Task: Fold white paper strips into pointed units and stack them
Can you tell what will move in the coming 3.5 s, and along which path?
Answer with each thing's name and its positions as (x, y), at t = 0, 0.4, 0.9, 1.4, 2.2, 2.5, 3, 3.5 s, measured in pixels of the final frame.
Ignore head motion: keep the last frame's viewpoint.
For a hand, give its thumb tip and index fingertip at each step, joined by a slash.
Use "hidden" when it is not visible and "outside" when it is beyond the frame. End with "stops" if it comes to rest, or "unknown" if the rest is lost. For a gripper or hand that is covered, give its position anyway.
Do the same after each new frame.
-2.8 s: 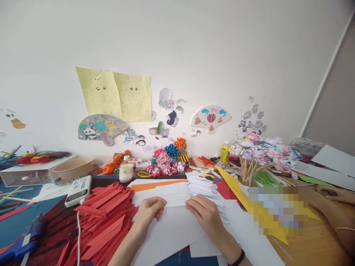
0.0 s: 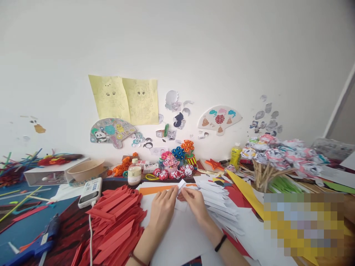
white paper strip: (181, 187) (180, 196) (178, 200) (178, 202) (177, 206) (179, 205) (181, 202) (186, 194)
left hand: (175, 197)/(179, 188) (177, 189)/(177, 187) (178, 189)/(178, 191) (179, 189)/(179, 191) (177, 188)/(178, 192) (179, 189)/(180, 196) (181, 191)/(181, 199) (184, 193)/(180, 202)
right hand: (182, 188)/(178, 194) (183, 188)/(182, 196) (181, 191)/(180, 194) (181, 191)/(181, 195) (179, 196)/(180, 200) (181, 193)/(182, 198) (185, 189)/(185, 193) (190, 184)/(191, 189)

